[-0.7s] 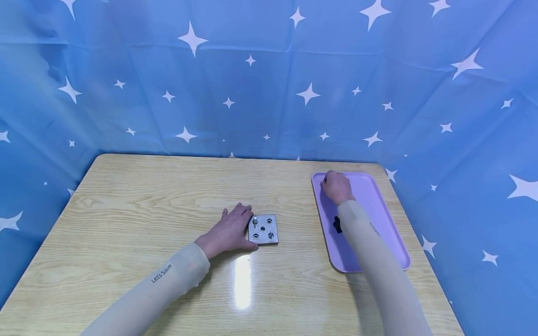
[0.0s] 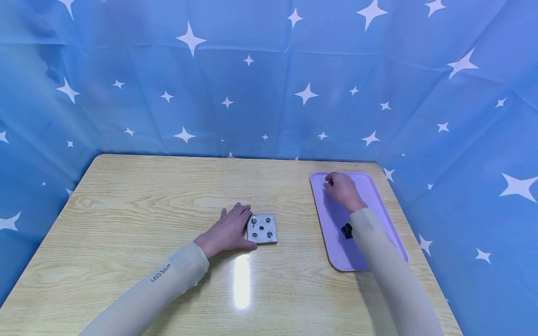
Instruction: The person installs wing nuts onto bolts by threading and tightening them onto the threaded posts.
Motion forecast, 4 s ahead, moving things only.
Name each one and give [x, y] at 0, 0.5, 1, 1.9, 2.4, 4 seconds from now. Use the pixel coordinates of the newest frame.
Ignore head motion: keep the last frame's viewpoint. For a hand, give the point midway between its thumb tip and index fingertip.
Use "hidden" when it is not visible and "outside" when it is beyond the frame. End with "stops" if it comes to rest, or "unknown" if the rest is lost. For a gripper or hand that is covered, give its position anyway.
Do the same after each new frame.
metal wing nut: [330, 182] [308, 200] [272, 227] [269, 230] stops
right hand: [333, 181] [310, 200] [280, 227] [275, 233] [275, 234] [279, 234]

